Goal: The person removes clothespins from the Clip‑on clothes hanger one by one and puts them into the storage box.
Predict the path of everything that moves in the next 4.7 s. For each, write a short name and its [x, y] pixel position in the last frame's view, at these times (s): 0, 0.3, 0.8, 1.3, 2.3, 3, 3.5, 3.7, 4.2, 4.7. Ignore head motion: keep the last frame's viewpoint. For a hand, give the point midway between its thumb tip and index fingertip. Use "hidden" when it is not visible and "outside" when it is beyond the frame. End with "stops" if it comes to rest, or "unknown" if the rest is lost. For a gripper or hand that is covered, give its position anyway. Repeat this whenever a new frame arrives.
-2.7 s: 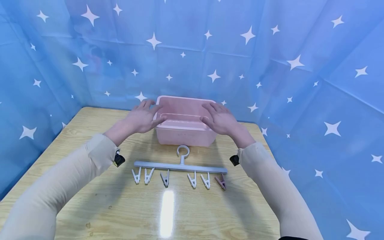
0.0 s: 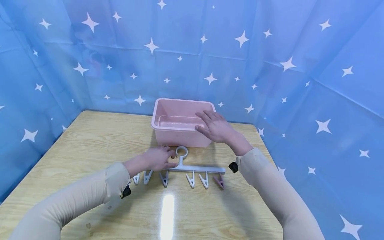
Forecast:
white clip-on clothes hanger: [180, 168] [180, 168] [181, 168] [181, 167] [180, 159] [176, 147] [173, 136] [171, 133] [168, 125] [164, 117]
pink clothespin: [220, 183] [220, 183] [220, 183] [220, 183] [220, 176] [217, 161] [216, 149] [214, 145] [209, 138] [206, 129]
white clothespin: [205, 181] [205, 181] [205, 181] [205, 181] [206, 175] [203, 161] [200, 149] [199, 145] [196, 137] [193, 129]
white clothespin: [191, 181] [191, 181] [191, 181] [191, 181] [192, 174] [189, 161] [187, 149] [185, 145] [182, 137] [179, 129]
left hand: [180, 162] [177, 168] [175, 170] [175, 168] [177, 163] [173, 151] [172, 138] [167, 136] [164, 128] [160, 121]
right hand: [201, 120] [201, 121] [201, 123] [200, 123] [198, 123] [197, 122] [197, 120] [198, 118] [200, 116] [206, 113]

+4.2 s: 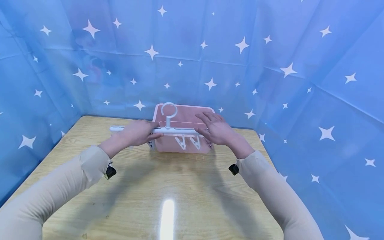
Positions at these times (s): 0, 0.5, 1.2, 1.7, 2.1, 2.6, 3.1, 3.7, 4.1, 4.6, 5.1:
white clip-on clothes hanger: [168, 131] [163, 123] [157, 113] [156, 108] [156, 107] [157, 106] [155, 106] [154, 106] [154, 105] stops
pink clothespin: [209, 144] [206, 135] [204, 123] [203, 120] [202, 120] [203, 120] [203, 120] [206, 119] [208, 119] stops
white clothespin: [196, 143] [193, 135] [189, 124] [189, 120] [189, 120] [190, 120] [189, 119] [188, 119] [187, 119] [189, 118] [189, 117]
white clothespin: [182, 143] [178, 135] [174, 124] [174, 120] [174, 120] [175, 120] [173, 119] [172, 119] [171, 119] [172, 118] [173, 117]
left hand: [164, 134] [160, 127] [156, 115] [154, 111] [154, 111] [154, 110] stops
right hand: [200, 122] [206, 118] [213, 114] [207, 114] [204, 114] [206, 114] [206, 114] [209, 112] [212, 115] [211, 111] [212, 110]

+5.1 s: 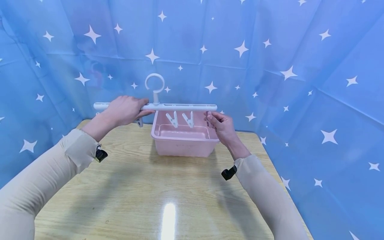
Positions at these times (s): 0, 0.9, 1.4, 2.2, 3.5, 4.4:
pink clothespin: [209, 120] [209, 119] [209, 120] [204, 121] [204, 127] hidden
right hand: [212, 114] [211, 114] [210, 115] [205, 121] [205, 130] [205, 126]

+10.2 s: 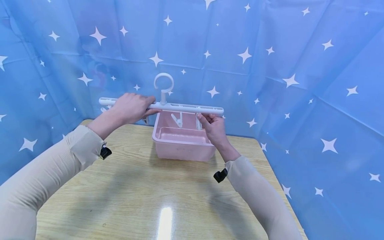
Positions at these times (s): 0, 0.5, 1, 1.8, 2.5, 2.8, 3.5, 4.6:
right hand: [202, 115] [202, 115] [202, 115] [203, 119] [201, 120] [199, 122] [197, 129] [199, 127]

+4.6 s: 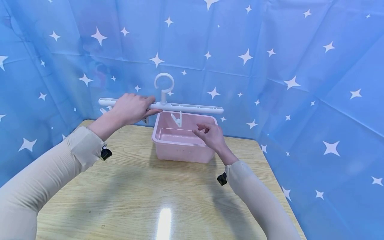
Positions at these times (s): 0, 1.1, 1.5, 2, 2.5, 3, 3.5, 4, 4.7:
right hand: [199, 128] [193, 123] [192, 121] [190, 119] [188, 120] stops

